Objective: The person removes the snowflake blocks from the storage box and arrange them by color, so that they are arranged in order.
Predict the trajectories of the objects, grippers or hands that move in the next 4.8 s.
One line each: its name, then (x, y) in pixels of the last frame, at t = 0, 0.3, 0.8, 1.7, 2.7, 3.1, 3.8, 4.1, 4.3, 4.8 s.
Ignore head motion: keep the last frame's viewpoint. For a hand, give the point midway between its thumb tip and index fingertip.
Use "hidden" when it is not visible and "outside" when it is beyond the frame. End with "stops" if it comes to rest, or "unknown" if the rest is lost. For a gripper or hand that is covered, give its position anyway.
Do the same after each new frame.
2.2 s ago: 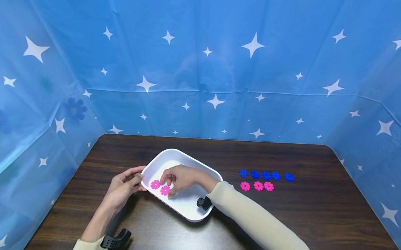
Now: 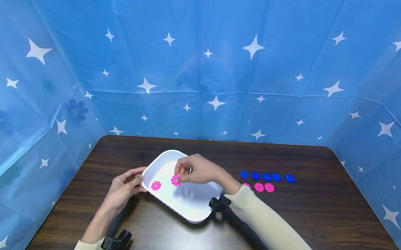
pink snowflake block: (176, 180) (182, 177) (192, 170) (225, 164) (265, 175) (274, 182) (280, 187) stops
right hand: (177, 173) (182, 170) (192, 166) (222, 161) (258, 171) (268, 176) (273, 183) (271, 179) (267, 175) (250, 166)

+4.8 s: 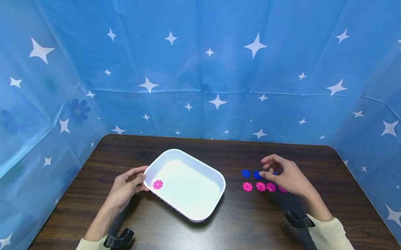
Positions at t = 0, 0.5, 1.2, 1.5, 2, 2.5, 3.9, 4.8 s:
pink snowflake block: (158, 184) (158, 184) (158, 184) (158, 184) (158, 184) (158, 184) (158, 185) (166, 184)
right hand: (252, 165) (231, 159) (201, 157) (192, 157) (176, 159) (164, 168) (159, 181) (166, 176)

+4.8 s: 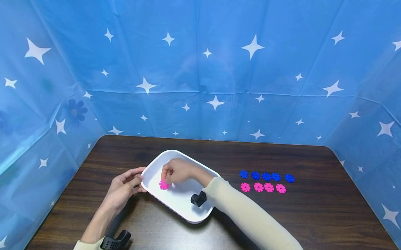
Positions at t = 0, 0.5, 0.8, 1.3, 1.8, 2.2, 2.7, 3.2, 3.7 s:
pink snowflake block: (164, 185) (169, 178) (173, 176) (185, 173) (201, 170) (215, 168) (236, 165) (258, 169) (278, 175)
right hand: (164, 177) (169, 171) (174, 169) (184, 167) (198, 165) (212, 163) (232, 161) (252, 165) (271, 169)

